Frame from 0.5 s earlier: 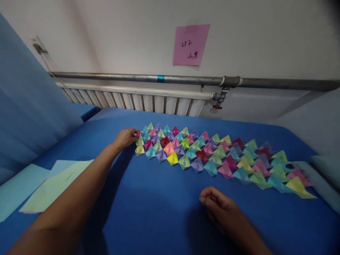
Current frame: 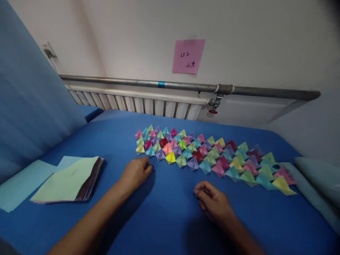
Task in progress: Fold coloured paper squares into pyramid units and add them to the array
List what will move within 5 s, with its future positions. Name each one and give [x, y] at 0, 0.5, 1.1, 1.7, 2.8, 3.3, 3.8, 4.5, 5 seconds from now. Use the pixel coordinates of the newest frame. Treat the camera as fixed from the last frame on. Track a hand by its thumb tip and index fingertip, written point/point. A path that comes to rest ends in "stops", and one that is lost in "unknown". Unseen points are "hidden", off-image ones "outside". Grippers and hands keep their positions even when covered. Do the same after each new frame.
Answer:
light green paper square: [66, 181] [66, 181] [66, 181] [66, 180] [50, 197] outside [141, 248] [140, 254] outside
left hand: [148, 165]/[149, 166] [223, 222]/[222, 222] [162, 209]/[169, 203] [78, 192]/[83, 186] [50, 215]/[58, 207] outside outside outside outside
right hand: [193, 188]/[196, 192] [193, 191]/[196, 193] [191, 191]/[193, 190] [191, 193]/[193, 195] [189, 195]/[191, 194] [185, 220]/[186, 220] outside/[149, 245] [161, 234]/[152, 217] [178, 233]/[174, 224]

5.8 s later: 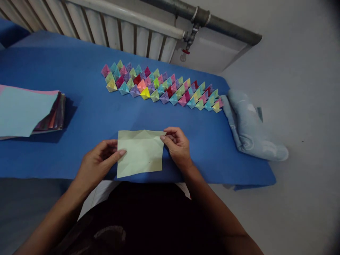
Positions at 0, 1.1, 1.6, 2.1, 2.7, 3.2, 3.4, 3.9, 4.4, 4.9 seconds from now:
light green paper square: [140, 152] [143, 146] [148, 137] [155, 141] [151, 150] [148, 154] [148, 153] [142, 153] stops
left hand: [125, 150]/[120, 145] [126, 144]/[124, 140] [128, 145]/[132, 141] [136, 144]/[140, 145] [153, 172]/[157, 157] [152, 167]/[155, 163] [147, 167]/[151, 166] [146, 167]/[147, 165] [147, 163]/[145, 165] [146, 160]/[143, 163]
right hand: [162, 135]/[164, 131] [161, 143]/[158, 141] [165, 144]/[159, 138] [172, 148]/[167, 148] [165, 163]/[159, 157] [164, 165]/[158, 160] [166, 162]/[161, 158] [164, 160]/[160, 159] [163, 157]/[162, 158] [164, 156]/[164, 159]

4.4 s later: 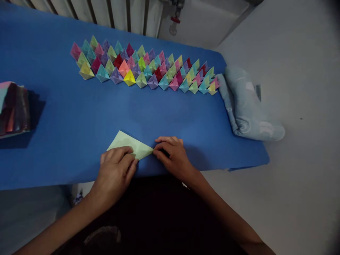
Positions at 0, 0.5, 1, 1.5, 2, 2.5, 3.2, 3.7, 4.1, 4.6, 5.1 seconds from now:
light green paper square: [130, 146] [131, 145] [133, 148] [134, 149] [134, 149] [134, 150] [135, 152] [134, 151] [134, 150] [133, 147] [133, 146]
left hand: [136, 159]/[135, 160] [135, 156]/[133, 159] [134, 163]/[138, 160] [141, 163]/[147, 165] [141, 163]/[147, 166] [142, 172]/[149, 168] [131, 156]/[135, 141] [140, 175]/[144, 159] [141, 170]/[143, 161] [136, 163]/[138, 160] [136, 159]/[133, 160]
right hand: [154, 149]/[153, 151] [155, 149]/[155, 152] [161, 153]/[158, 151] [163, 153]/[159, 152] [163, 156]/[158, 156] [158, 168]/[153, 159] [155, 172]/[149, 162] [155, 173]/[149, 162] [154, 169]/[149, 159] [157, 158]/[153, 156] [157, 154]/[157, 157]

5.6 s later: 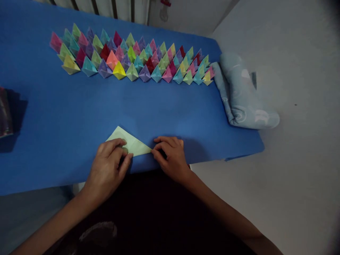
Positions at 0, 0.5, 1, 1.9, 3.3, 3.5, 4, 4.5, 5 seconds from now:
light green paper square: [128, 142] [128, 142] [129, 143] [125, 148] [143, 154] [144, 152] [144, 152] [144, 149] [141, 145]
left hand: [131, 153]/[127, 156] [131, 152]/[126, 156] [125, 153]/[124, 148] [126, 170]/[127, 161] [133, 154]/[138, 153] [133, 155]/[139, 154] [142, 165]/[142, 158] [137, 162]/[142, 159] [137, 157]/[139, 157]
right hand: [153, 148]/[153, 152] [154, 148]/[154, 152] [154, 148]/[155, 152] [146, 158]/[143, 151] [139, 144]/[132, 132] [152, 154]/[144, 137] [158, 151]/[156, 151] [161, 158]/[154, 155] [162, 151]/[159, 153]

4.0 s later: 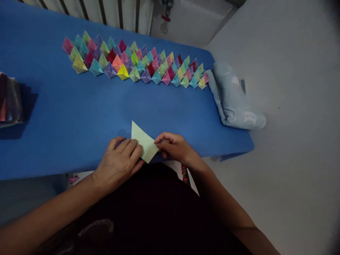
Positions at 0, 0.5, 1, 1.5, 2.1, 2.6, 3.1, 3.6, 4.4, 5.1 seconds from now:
light green paper square: [144, 144] [143, 141] [142, 138] [141, 137] [141, 137] [141, 138] [141, 138] [140, 139] [138, 129] [127, 138]
left hand: [141, 156]/[142, 150] [137, 153]/[142, 151] [137, 148]/[138, 149] [137, 145]/[136, 149] [137, 143]/[134, 147] [137, 145]/[135, 144] [127, 151]/[146, 146] [122, 157]/[135, 148] [128, 136]/[124, 137] [117, 137]/[118, 138]
right hand: [157, 143]/[155, 144] [159, 151]/[153, 148] [160, 144]/[158, 146] [160, 143]/[159, 146] [161, 142]/[159, 147] [161, 143]/[160, 145] [162, 144]/[159, 147] [153, 146]/[149, 140] [146, 146]/[151, 148] [137, 131]/[128, 131]

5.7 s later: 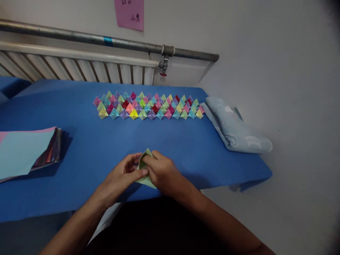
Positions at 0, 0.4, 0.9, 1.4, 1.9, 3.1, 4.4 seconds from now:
light green paper square: [146, 169] [147, 171] [150, 172] [146, 171] [144, 174] [143, 165] [148, 152]
left hand: [147, 167]/[145, 156] [146, 168]/[147, 159] [147, 169]/[148, 157] [142, 165]/[141, 154] [142, 159]/[141, 164] [141, 161]/[136, 168] unknown
right hand: [148, 165]/[142, 167] [150, 167]/[143, 168] [153, 161]/[147, 159] [154, 166]/[143, 162] [152, 170]/[141, 166] [150, 158]/[149, 154] [157, 154]/[152, 151]

